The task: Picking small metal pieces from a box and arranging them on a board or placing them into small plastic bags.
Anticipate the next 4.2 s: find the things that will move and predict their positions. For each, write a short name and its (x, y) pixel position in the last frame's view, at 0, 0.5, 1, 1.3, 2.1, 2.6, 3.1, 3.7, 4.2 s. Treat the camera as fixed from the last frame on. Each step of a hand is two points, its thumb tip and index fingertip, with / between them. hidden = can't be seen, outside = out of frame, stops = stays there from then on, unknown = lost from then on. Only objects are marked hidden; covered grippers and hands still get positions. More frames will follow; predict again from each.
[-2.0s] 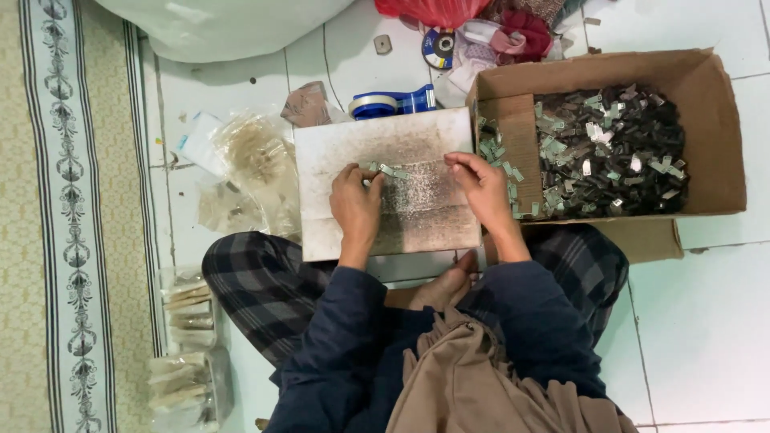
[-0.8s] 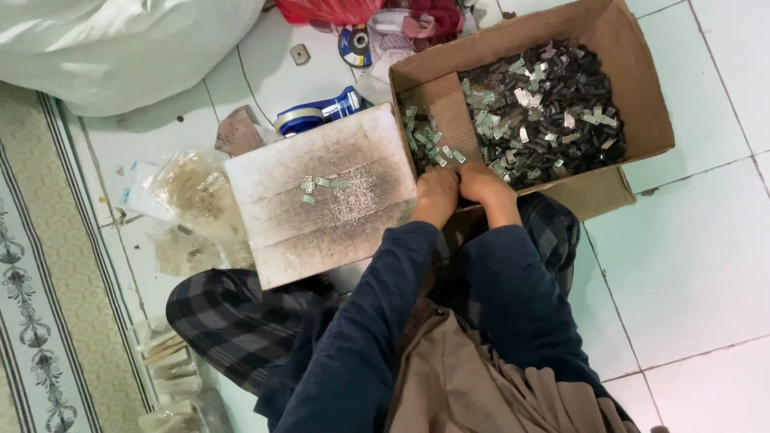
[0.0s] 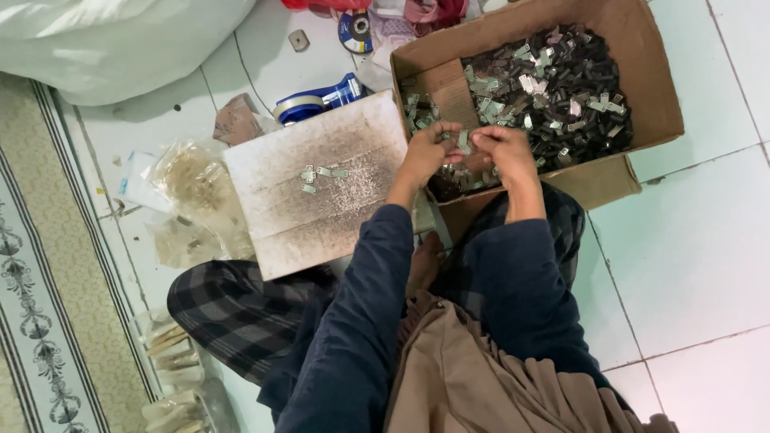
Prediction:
bunch of small metal pieces: (463, 142) (468, 143) (454, 132) (386, 147) (332, 185) hidden hidden hidden hidden
left hand: (454, 138)/(460, 125) (461, 131)/(461, 121) (431, 114)/(443, 109) (337, 139)/(369, 126) (469, 164)/(468, 163) (457, 181)/(453, 187) (453, 164)/(458, 159) (460, 140)/(462, 131) (460, 137)/(465, 133)
right hand: (474, 136)/(475, 132) (473, 130)/(472, 121) (490, 108)/(469, 110) (445, 124)/(406, 123) (487, 147)/(482, 133) (469, 160)/(474, 174) (481, 155)/(474, 158) (479, 133)/(479, 134) (485, 127)/(483, 132)

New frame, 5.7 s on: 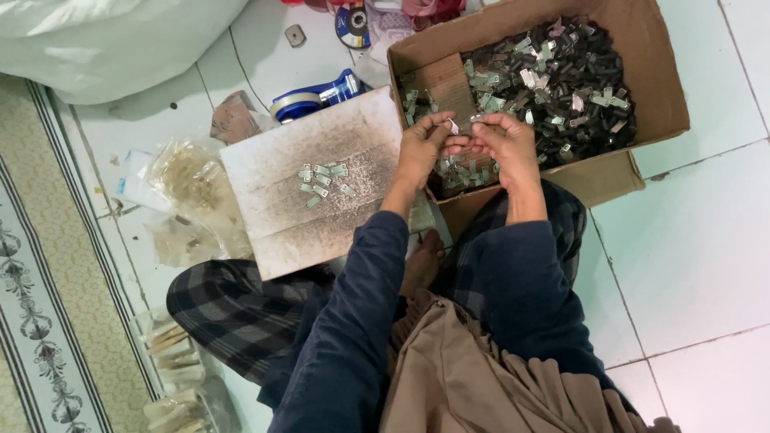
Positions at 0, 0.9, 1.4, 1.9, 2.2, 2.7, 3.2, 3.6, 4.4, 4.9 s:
bunch of small metal pieces: (462, 125) (337, 189) hidden hidden hidden hidden hidden hidden hidden hidden
bunch of small metal pieces: hidden hidden hidden hidden hidden (470, 144) (472, 138) (471, 139) (427, 161) (313, 197)
left hand: (446, 123)/(452, 112) (319, 194)/(317, 180) (323, 184)/(327, 168) (460, 170)/(462, 173) (451, 169)/(455, 171) (470, 145)/(466, 140) (464, 140)/(471, 121) (463, 138)/(467, 113) (408, 161)/(405, 139) (299, 209)/(304, 189)
right hand: (477, 125)/(481, 118) (354, 179)/(348, 174) (372, 155)/(363, 148) (492, 161)/(488, 165) (484, 168)/(481, 174) (478, 143)/(477, 132) (478, 132)/(480, 127) (489, 120)/(488, 122) (446, 148)/(446, 145) (363, 193)/(356, 184)

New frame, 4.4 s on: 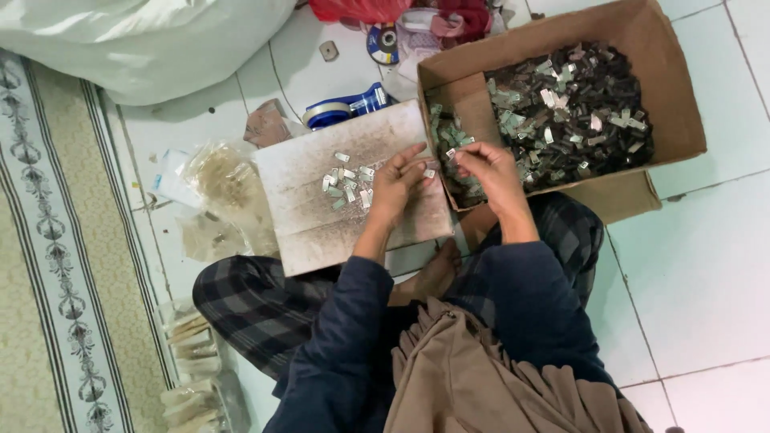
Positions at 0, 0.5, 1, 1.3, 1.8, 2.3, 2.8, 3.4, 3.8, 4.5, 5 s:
small clear plastic bag: hidden hidden (220, 208) (238, 196) (198, 200) (163, 229) (217, 203) (239, 208) (233, 195) (267, 219) (288, 213)
bunch of small metal pieces: (438, 166) (326, 194) hidden hidden hidden hidden hidden hidden hidden hidden hidden
left hand: (419, 165)/(418, 144) (311, 205)/(318, 186) (266, 229)/(269, 213) (279, 229)/(274, 222) (232, 228)/(238, 221) (194, 247)/(203, 238) (251, 214)/(265, 206) (240, 222)/(223, 222) (279, 220)/(243, 195) (258, 223)/(259, 201) (281, 207)/(280, 195)
right hand: (457, 155)/(457, 152) (374, 193)/(368, 184) (278, 237)/(269, 232) (272, 247)/(263, 247) (281, 240)/(274, 241) (213, 238)/(220, 214) (229, 218)/(234, 217) (272, 185)/(281, 189) (277, 192)/(296, 195) (356, 177)/(360, 161) (358, 183)/(363, 177)

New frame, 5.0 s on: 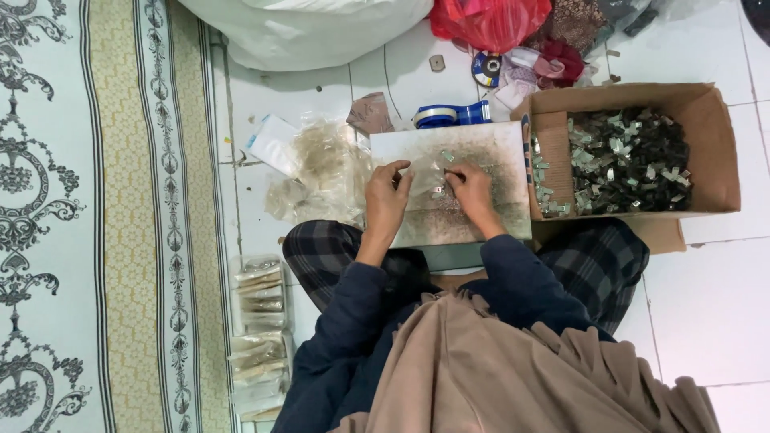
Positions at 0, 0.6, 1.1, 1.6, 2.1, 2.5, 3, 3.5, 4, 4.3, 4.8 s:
small clear plastic bag: (423, 178) (418, 166) (415, 172) (428, 170) (419, 155) (429, 178) (438, 172) (424, 156) (439, 164) (443, 167) (421, 146)
left hand: (407, 173)/(405, 163) (394, 159)/(396, 155) (399, 166)/(401, 161) (406, 163)/(408, 155) (396, 148)/(400, 135) (410, 170)/(413, 162) (416, 166)/(419, 157) (397, 148)/(402, 133) (414, 160)/(417, 149) (420, 159)/(425, 149) (394, 139)/(398, 126)
right hand: (444, 176)/(449, 172) (447, 163)/(446, 157) (439, 187)/(444, 184) (458, 165)/(460, 158) (449, 176)/(450, 152) (446, 174)/(452, 169) (462, 161)/(458, 156) (439, 199)/(441, 182) (467, 176)/(471, 173) (460, 156)/(454, 146) (461, 190)/(474, 172)

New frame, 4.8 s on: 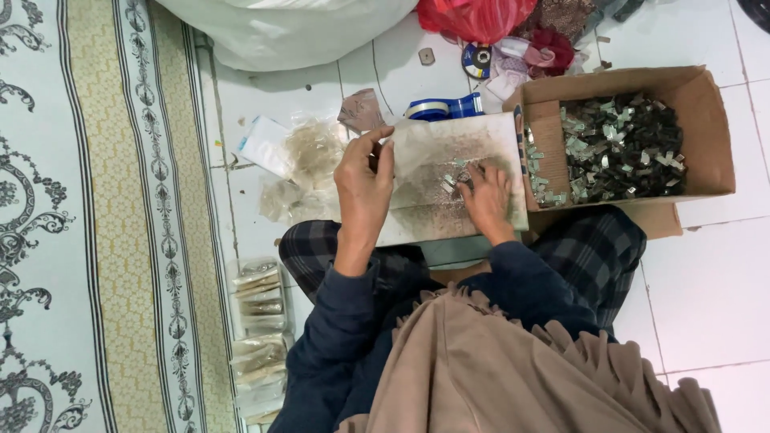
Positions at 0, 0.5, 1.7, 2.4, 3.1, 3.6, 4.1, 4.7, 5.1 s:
small clear plastic bag: (414, 148) (444, 169) (414, 148) (418, 150) (432, 152) (417, 143) (423, 155) (437, 156) (422, 149)
left hand: (386, 141)/(389, 127) (418, 163)/(425, 149) (387, 144)/(390, 131) (392, 146)/(397, 133) (406, 147)/(410, 133) (388, 143)/(391, 127) (398, 152)/(403, 138) (412, 151)/(416, 137) (396, 148)/(398, 132)
right hand: (456, 185)/(468, 166) (469, 179)/(472, 175) (442, 182)/(440, 176) (449, 190)/(444, 180) (481, 146)/(483, 134) (474, 144)/(473, 135) (443, 196)/(447, 188) (456, 158)/(457, 155) (461, 154)/(461, 144)

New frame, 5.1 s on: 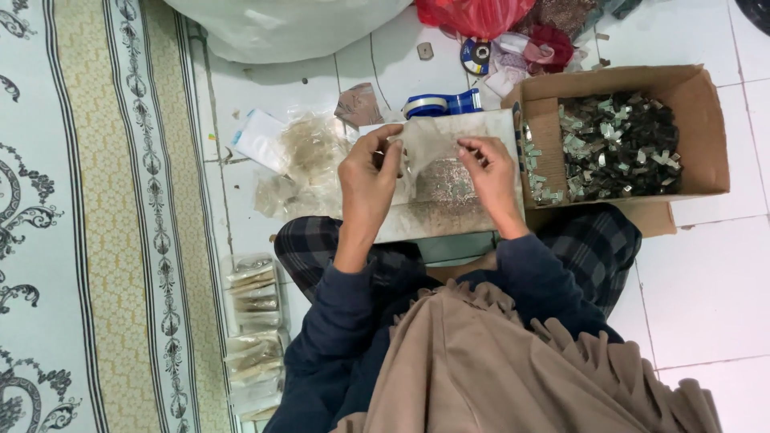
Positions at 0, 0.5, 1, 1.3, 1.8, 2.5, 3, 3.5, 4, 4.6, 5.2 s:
small clear plastic bag: (421, 147) (424, 159) (421, 153) (424, 153) (425, 153) (414, 138) (426, 157) (438, 161) (418, 148) (427, 157) (423, 155)
left hand: (394, 145)/(396, 128) (405, 155)/(409, 141) (397, 150)/(402, 135) (400, 149)/(403, 134) (403, 151)/(408, 137) (384, 142)/(388, 123) (404, 152)/(411, 136) (420, 154)/(426, 138) (396, 147)/(402, 130) (405, 154)/(410, 137) (414, 142)/(419, 119)
right hand: (459, 151)/(460, 141) (441, 192)/(444, 186) (451, 184)/(458, 181) (456, 197)/(467, 179) (467, 179)/(477, 169) (455, 187)/(469, 173) (459, 191)/(467, 187) (450, 159)/(458, 147) (460, 198)/(466, 194) (461, 194)/(465, 189) (440, 139)/(442, 131)

